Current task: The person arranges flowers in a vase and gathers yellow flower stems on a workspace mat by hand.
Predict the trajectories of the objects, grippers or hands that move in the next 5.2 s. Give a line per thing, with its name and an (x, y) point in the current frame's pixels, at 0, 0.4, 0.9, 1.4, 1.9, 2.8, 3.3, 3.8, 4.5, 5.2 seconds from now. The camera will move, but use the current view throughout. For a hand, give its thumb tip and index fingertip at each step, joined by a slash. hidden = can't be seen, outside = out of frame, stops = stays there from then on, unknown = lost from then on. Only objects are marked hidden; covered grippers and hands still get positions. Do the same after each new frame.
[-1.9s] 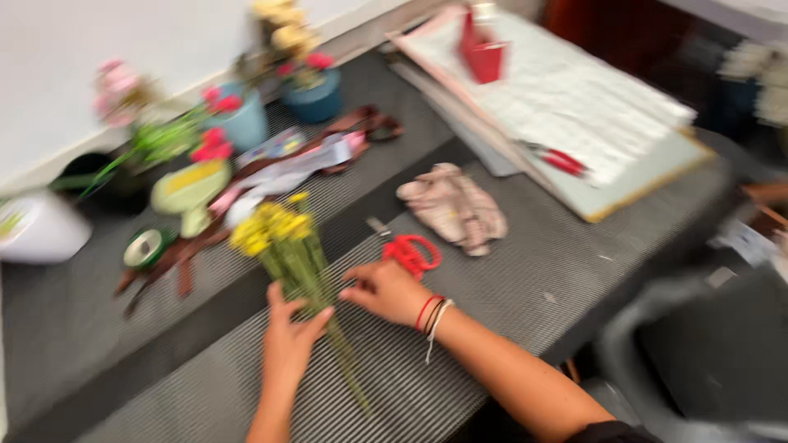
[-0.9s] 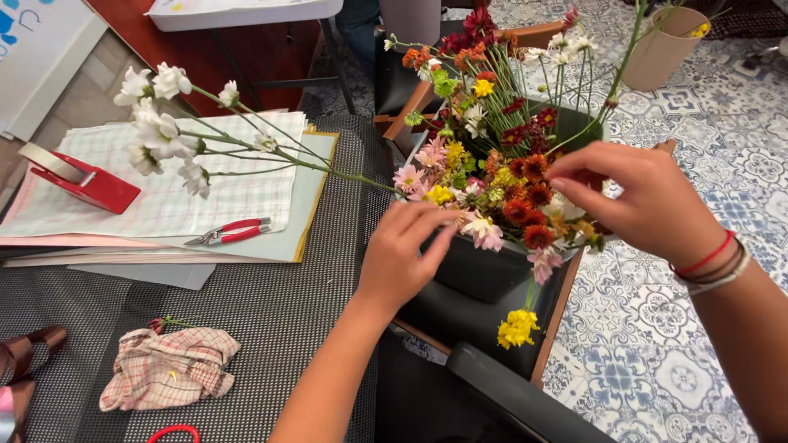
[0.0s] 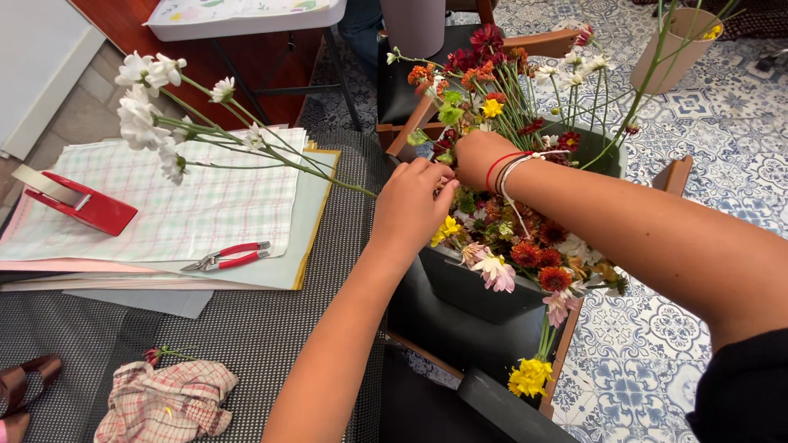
yellow flower stem with large blooms: (494, 114) (476, 132) (486, 104) (424, 115) (420, 116) (379, 133) outside outside outside outside
left hand: (453, 184)/(452, 177) (459, 171)/(453, 162) (475, 161)/(461, 136) (438, 132)/(447, 136) (433, 131)/(437, 129) (354, 155)/(362, 129) outside outside outside outside
right hand: (459, 169)/(474, 167) (467, 140)/(471, 119) (474, 93)/(492, 87) (494, 105)/(502, 115) (472, 143)/(477, 142) (440, 145)/(429, 134) outside outside outside outside

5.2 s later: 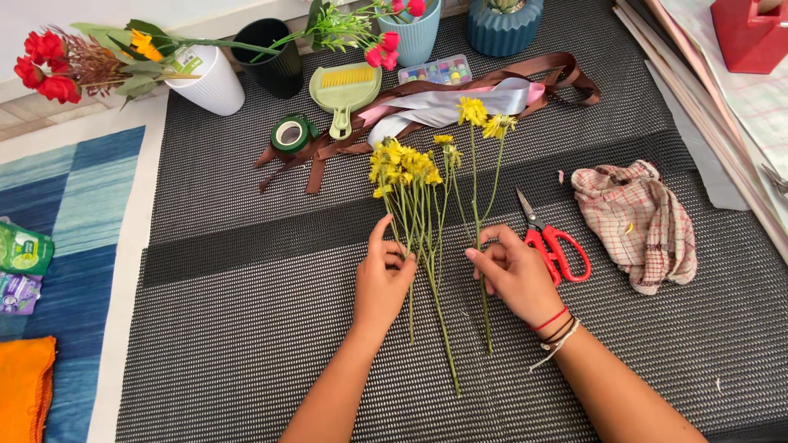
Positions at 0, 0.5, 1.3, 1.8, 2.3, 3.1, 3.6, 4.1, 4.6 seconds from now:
yellow flower stem with large blooms: (478, 221) (469, 226) (458, 235) (471, 224) (449, 246) (442, 239) (459, 229) stops
branched yellow flower stem with small blooms: (404, 228) (399, 230) (394, 234) (395, 240) (395, 240) (395, 240) (382, 239) (372, 237) (367, 228)
left hand: (412, 260)/(387, 218) (408, 250)/(390, 221) (402, 251)/(405, 236) (425, 268)/(405, 243) (430, 271)/(416, 248) (434, 279)/(421, 261) (409, 263)/(388, 234) (405, 267)/(384, 246) (386, 260)/(368, 243)
right hand: (472, 253)/(478, 243) (464, 253)/(466, 253) (456, 257)/(459, 259) (467, 246)/(469, 254) (448, 269)/(451, 273) (445, 272)/(441, 258) (457, 256)/(457, 243) (460, 251)/(461, 238) (463, 250)/(463, 237)

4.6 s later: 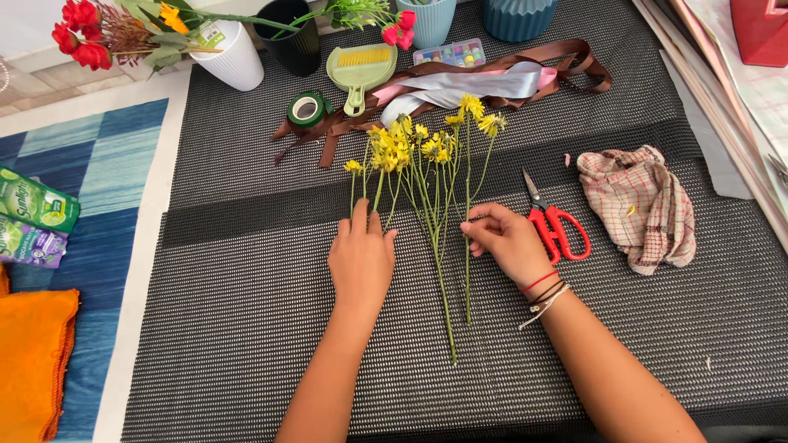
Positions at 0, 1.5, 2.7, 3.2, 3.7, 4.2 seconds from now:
yellow flower stem with large blooms: (468, 207) (464, 201) (479, 188) (481, 185) (448, 199) (476, 193)
long yellow flower stem: (436, 246) (432, 226) (478, 225) (477, 221) (445, 241) (419, 232)
branched yellow flower stem with small blooms: (376, 203) (388, 212) (354, 193) (369, 200) (375, 216) (375, 216)
left hand: (392, 234)/(375, 218) (428, 243)/(437, 228) (367, 219)/(360, 204) (386, 225)/(383, 214) (438, 222)/(450, 216) (425, 227)/(430, 208)
right hand: (468, 230)/(468, 217) (460, 235)/(456, 226) (472, 230)/(472, 211) (473, 223)/(474, 206) (443, 248)/(440, 229) (471, 233)/(471, 218)

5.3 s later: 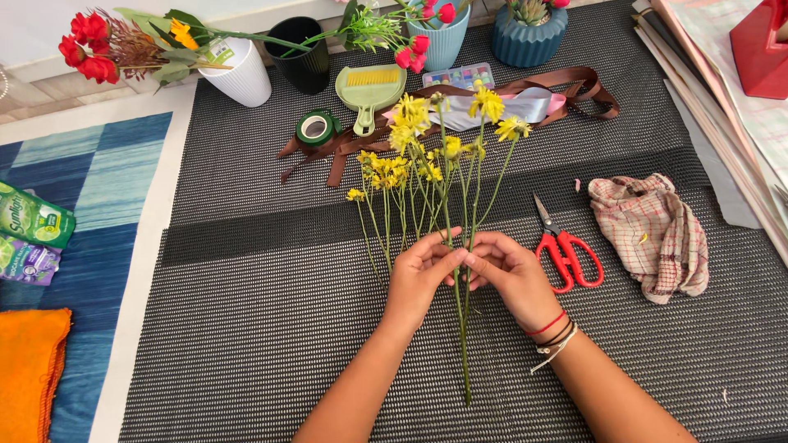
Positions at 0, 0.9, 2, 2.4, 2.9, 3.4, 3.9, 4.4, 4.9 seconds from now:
yellow flower stem with large blooms: (473, 221) (467, 234) (461, 226) (499, 205) (504, 206) (505, 207) (490, 212) (493, 208) (484, 209)
long yellow flower stem: (451, 246) (459, 254) (453, 245) (488, 220) (492, 219) (491, 220) (475, 225) (478, 220) (472, 226)
branched yellow flower stem with small blooms: (387, 236) (387, 236) (387, 236) (387, 236) (348, 210) (344, 219) (421, 221) (400, 215) (451, 214)
left hand: (462, 254)/(455, 228) (461, 261)/(446, 225) (463, 253)/(459, 236) (411, 243)/(374, 216) (366, 237)/(359, 218) (364, 231)/(337, 207) (439, 259)/(434, 237) (411, 241)/(419, 219) (477, 270)/(460, 226)
right hand: (467, 257)/(464, 242) (472, 261)/(466, 244) (462, 267)/(445, 269) (489, 245)/(474, 246) (494, 241)/(479, 244) (493, 241)/(480, 242) (475, 253)/(463, 243) (475, 248)/(464, 239) (469, 249)/(458, 242)

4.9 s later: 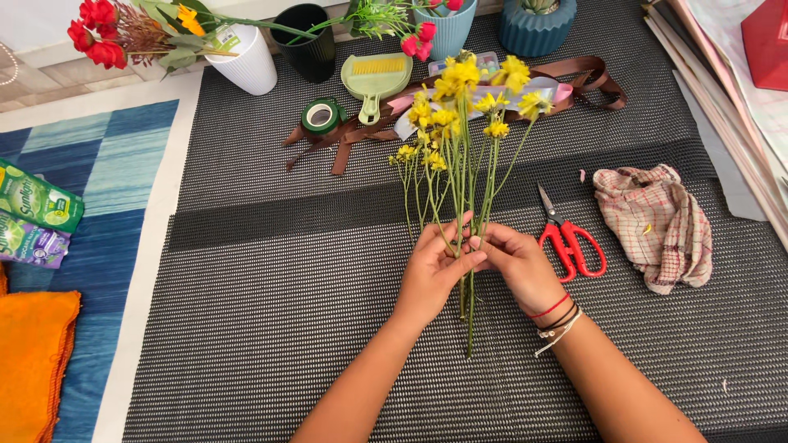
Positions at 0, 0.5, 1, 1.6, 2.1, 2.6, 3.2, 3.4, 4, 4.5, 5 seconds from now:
yellow flower stem with large blooms: (486, 199) (479, 201) (471, 202) (471, 198) (461, 202) (452, 194) (457, 193) (460, 199) (471, 192) (524, 175) (468, 198)
long yellow flower stem: (474, 215) (467, 219) (463, 219) (460, 221) (451, 223) (446, 219) (451, 218) (458, 221) (469, 211) (516, 194) (470, 223)
branched yellow flower stem with small blooms: (453, 203) (453, 204) (450, 205) (440, 202) (434, 211) (424, 207) (423, 208) (418, 202) (412, 198) (401, 203) (357, 221)
left hand: (478, 259)/(462, 216) (481, 258)/(463, 213) (469, 242)/(456, 211) (474, 247)/(474, 227) (464, 249)/(466, 231) (458, 246)/(465, 234) (461, 251)/(464, 242) (451, 245)/(446, 218) (441, 237)/(440, 224) (422, 246)/(424, 231) (379, 252)/(371, 245)
right hand: (470, 238)/(460, 232) (466, 242)/(454, 236) (462, 249)/(451, 236) (464, 251)/(450, 244) (460, 252)/(445, 240) (456, 257)/(438, 254) (459, 257)/(445, 243) (462, 254)/(450, 236) (475, 246)/(461, 231) (516, 219)/(503, 205) (476, 243)/(464, 230)

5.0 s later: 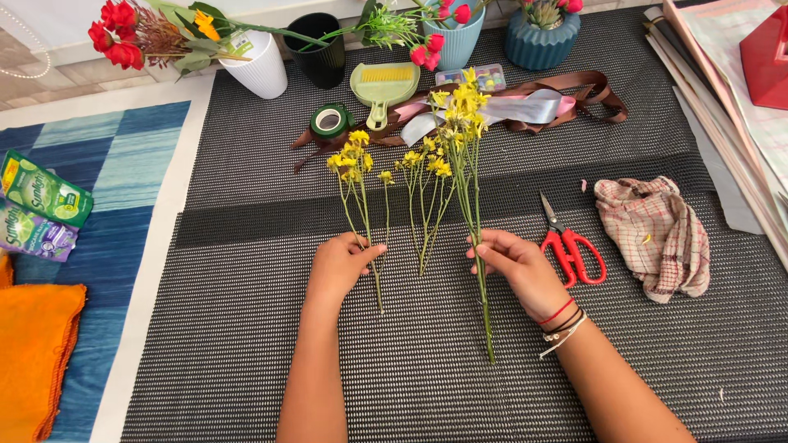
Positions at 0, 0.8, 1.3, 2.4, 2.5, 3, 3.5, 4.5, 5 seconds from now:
yellow flower stem with large blooms: (474, 203) (486, 214) (490, 226) (490, 223) (490, 223) (490, 223) (490, 223) (469, 228) (473, 225)
long yellow flower stem: (474, 228) (481, 233) (477, 242) (470, 247) (469, 246) (455, 243) (445, 237) (460, 252) (465, 256)
branched yellow flower stem with small blooms: (366, 221) (389, 217) (378, 222) stops
short yellow flower sprig: (427, 207) (411, 209) (412, 211) (459, 212) (459, 211) (456, 210) (447, 207) (464, 218) (493, 212)
left hand: (385, 254)/(376, 247) (404, 249)/(391, 225) (398, 248)/(364, 195) (464, 251)/(445, 219) (466, 251)/(445, 218) (456, 247)/(444, 236) (442, 238)/(433, 231) (446, 245)/(447, 242) (474, 266)/(466, 246)
right hand: (480, 248)/(469, 235) (485, 251)/(478, 238) (491, 260)/(485, 248) (462, 261)/(471, 254) (459, 262)/(467, 254) (444, 278)/(456, 249) (487, 262)/(502, 245) (470, 260)/(470, 251) (495, 242)/(487, 244)

